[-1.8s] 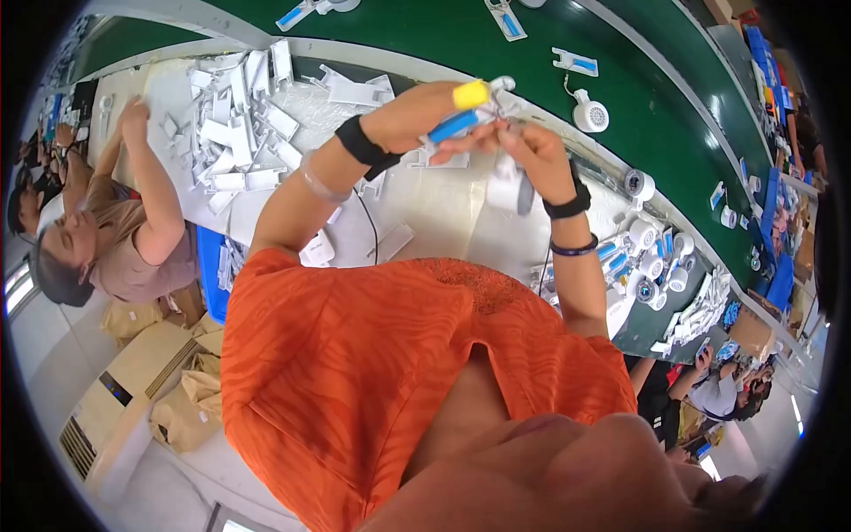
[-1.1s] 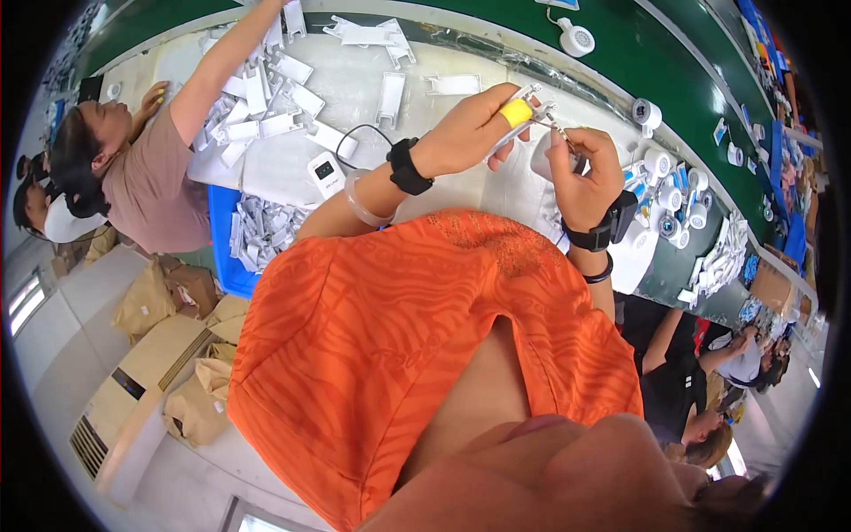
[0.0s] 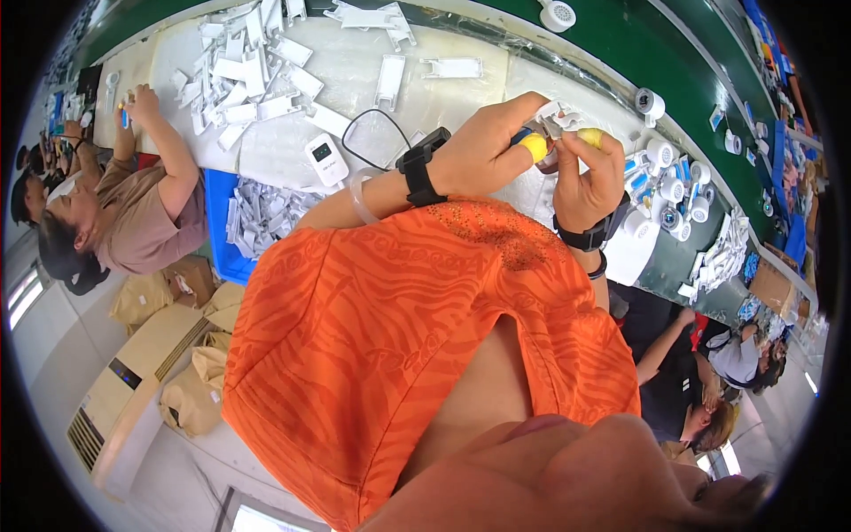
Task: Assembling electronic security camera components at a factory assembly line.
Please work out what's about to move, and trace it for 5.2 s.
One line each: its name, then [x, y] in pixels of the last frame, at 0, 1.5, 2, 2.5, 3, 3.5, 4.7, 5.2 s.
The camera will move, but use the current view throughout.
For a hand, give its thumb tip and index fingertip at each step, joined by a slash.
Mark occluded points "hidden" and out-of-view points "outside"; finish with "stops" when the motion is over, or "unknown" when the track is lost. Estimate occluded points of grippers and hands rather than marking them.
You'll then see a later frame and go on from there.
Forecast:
white camera assembly with blue battery: [548, 130] [537, 128] [530, 134] [530, 131] [532, 133] [528, 141] [538, 113] [543, 117]
left hand: [538, 141]/[558, 113] [532, 140]/[546, 123] [532, 146]/[544, 137] [528, 150]/[533, 143] [536, 155]/[551, 136] [535, 161]/[548, 135] [507, 127]/[507, 120] [503, 127]/[503, 119]
right hand: [556, 142]/[565, 134] [547, 147]/[551, 138] [543, 150]/[549, 146] [537, 152]/[540, 144] [544, 159]/[547, 152] [540, 168]/[544, 160] [543, 127]/[568, 105] [537, 130]/[565, 107]

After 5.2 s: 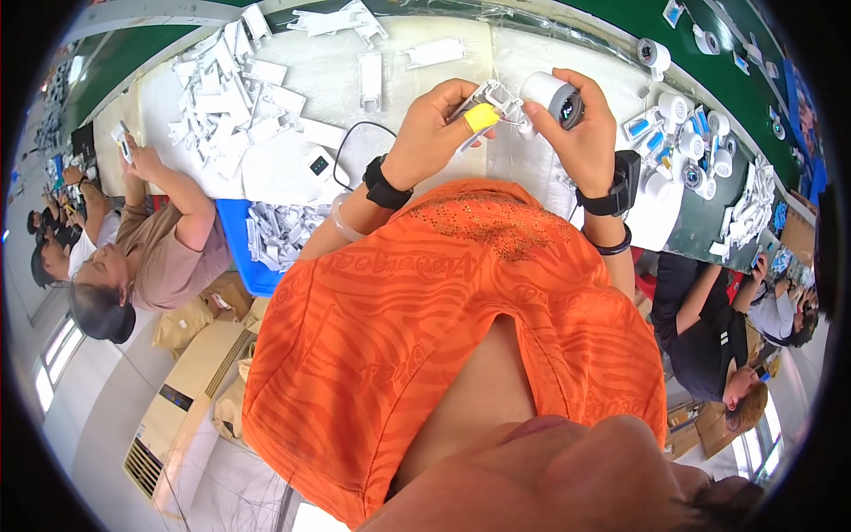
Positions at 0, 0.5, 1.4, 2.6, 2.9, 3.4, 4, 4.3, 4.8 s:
white camera assembly with blue battery: [523, 104] [513, 86] outside outside outside outside hidden hidden hidden
white camera assembly with blue battery: hidden hidden outside outside outside [460, 101] [487, 64] [503, 65] [501, 65]
left hand: [488, 115]/[489, 104] [478, 103]/[481, 92] outside outside outside [467, 111]/[493, 87] [496, 88]/[498, 64] [500, 71]/[510, 64] [501, 99]/[517, 73]
right hand: [528, 109]/[557, 77] [520, 94]/[546, 66] outside [475, 5]/outside outside [500, 84]/[492, 86] [524, 100]/[532, 91] [537, 81]/[541, 65] [531, 97]/[535, 84]

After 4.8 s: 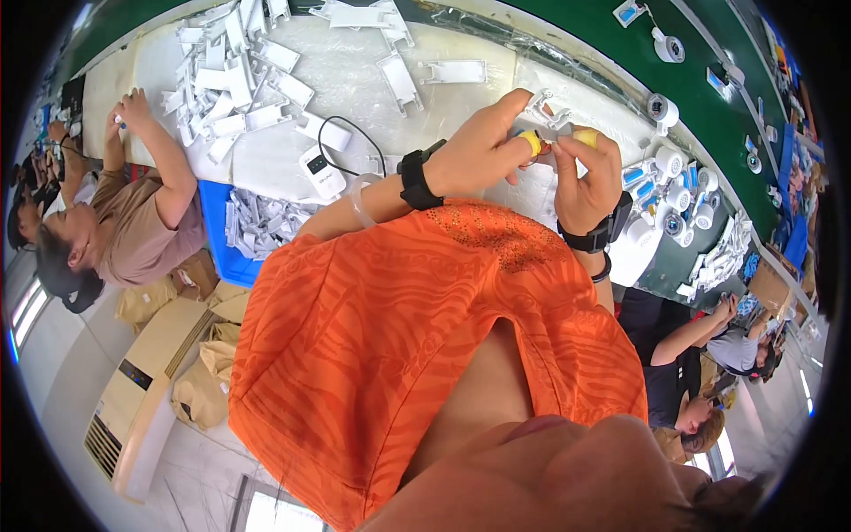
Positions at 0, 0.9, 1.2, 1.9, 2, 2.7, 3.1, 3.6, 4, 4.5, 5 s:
white camera assembly with blue battery: [544, 121] [543, 131] [544, 130] [540, 124] [540, 120] [532, 129] [528, 137] stops
left hand: [526, 143]/[545, 119] [539, 153]/[549, 127] [540, 154]/[538, 131] [530, 142]/[524, 127] [533, 143]/[528, 127] [536, 162]/[529, 130] [539, 166]/[549, 117] [535, 158]/[537, 132] [533, 158]/[536, 132] [531, 157]/[536, 134] [542, 173]/[545, 123]
right hand: [554, 146]/[563, 137] [548, 154]/[558, 148] [545, 154]/[555, 148] [534, 147]/[549, 138] [536, 146]/[552, 136] [542, 153]/[547, 141] stops

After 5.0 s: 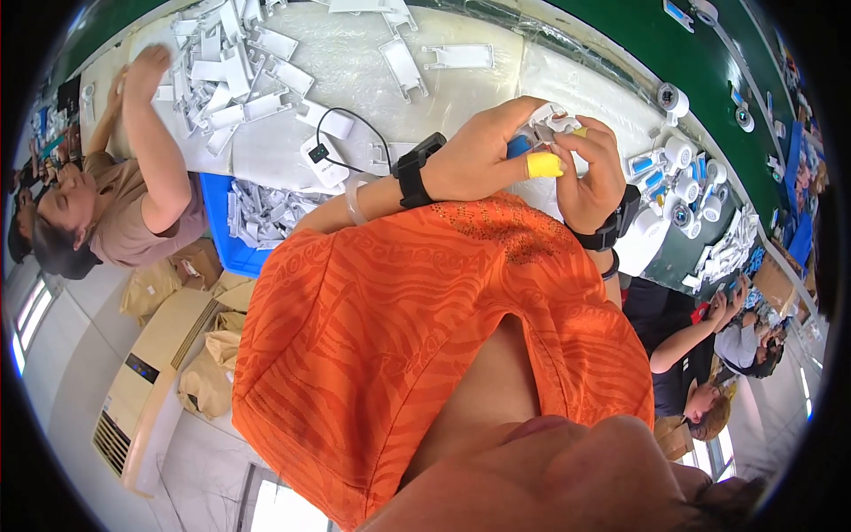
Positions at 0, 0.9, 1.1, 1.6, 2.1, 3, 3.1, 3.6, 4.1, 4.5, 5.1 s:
white camera assembly with blue battery: [545, 129] [547, 132] [547, 133] [516, 49] outside hidden hidden hidden hidden hidden hidden
white camera assembly with blue battery: [649, 4] [649, 4] [649, 4] [649, 4] [649, 4] outside outside outside [537, 51] [566, 96] [574, 108]
left hand: [552, 165]/[556, 112] [538, 152]/[549, 127] [535, 147]/[550, 125] [511, 21]/[528, 26] outside outside outside [501, 27]/[515, 6] [532, 86]/[542, 44] [538, 77]/[562, 71] [542, 115]/[574, 90]
right hand: [551, 145]/[559, 137] [550, 150]/[558, 147] [550, 150]/[556, 145] [550, 126]/[555, 110] [539, 97]/[541, 86] outside outside [534, 13]/[530, 3] [543, 95]/[539, 83] [581, 111]/[593, 94] [575, 127]/[586, 120]

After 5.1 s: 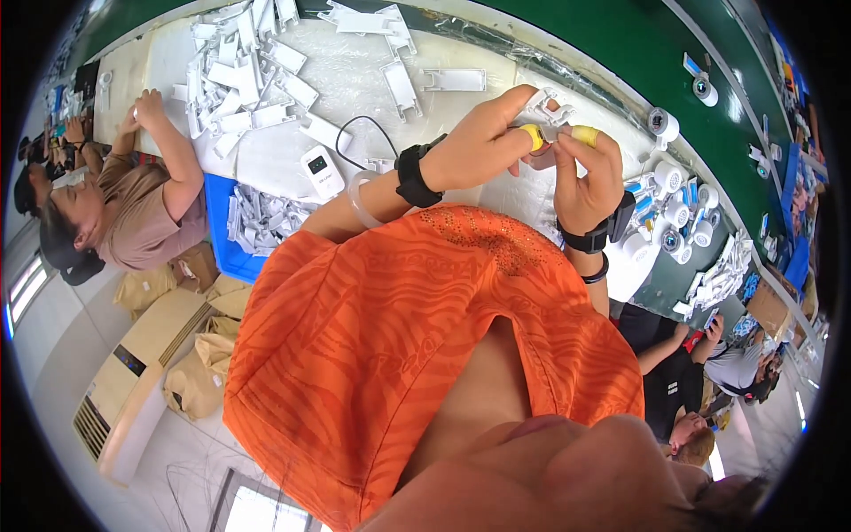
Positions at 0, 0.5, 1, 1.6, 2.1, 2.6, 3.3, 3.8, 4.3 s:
white camera assembly with blue battery: [543, 122] [546, 123] [543, 126] [552, 129] [545, 138] [512, 88] outside stops
white camera assembly with blue battery: [652, 5] [652, 5] [652, 5] [652, 5] [652, 5] [652, 5] [652, 5] outside [547, 49]
left hand: [522, 133]/[554, 110] [531, 135]/[555, 110] [537, 140]/[554, 106] [546, 142]/[554, 109] [539, 144]/[549, 120] [510, 71]/[519, 77] outside outside [518, 38]/[526, 34]
right hand: [554, 145]/[563, 137] [551, 144]/[561, 134] [550, 143]/[560, 133] [554, 145]/[563, 135] [548, 153]/[555, 143] [533, 127]/[538, 112] [573, 15]/[575, 11] outside [538, 28]/[542, 16]

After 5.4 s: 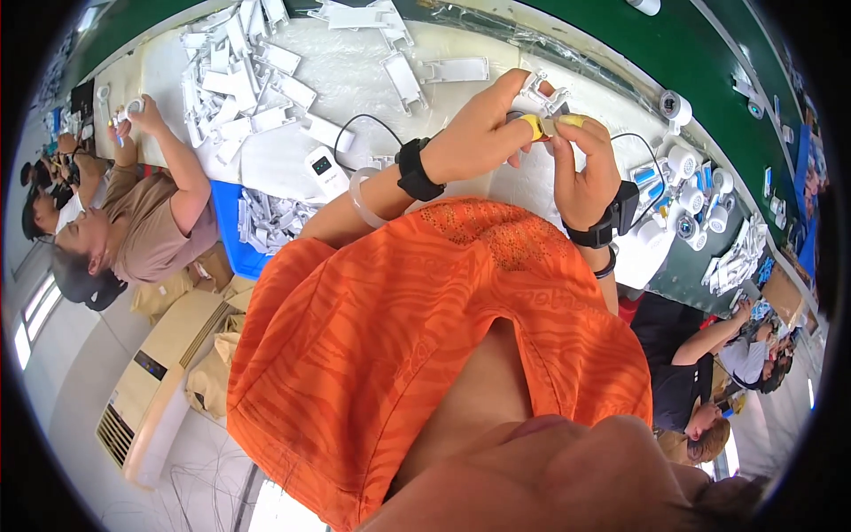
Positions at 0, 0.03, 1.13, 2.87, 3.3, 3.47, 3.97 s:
white camera assembly with blue battery: [543, 104] [542, 102] [552, 106] [539, 84] [499, 40] [494, 10] outside
left hand: [525, 121]/[547, 95] [525, 122]/[548, 95] [535, 131]/[554, 94] [532, 98]/[540, 94] [486, 2]/[510, 24] outside [466, 32]/[483, 22]
right hand: [552, 136]/[559, 124] [551, 136]/[559, 124] [551, 135]/[563, 125] [546, 121]/[552, 107] [606, 146]/[613, 135] [658, 188]/[666, 183] [615, 256]/[627, 256]

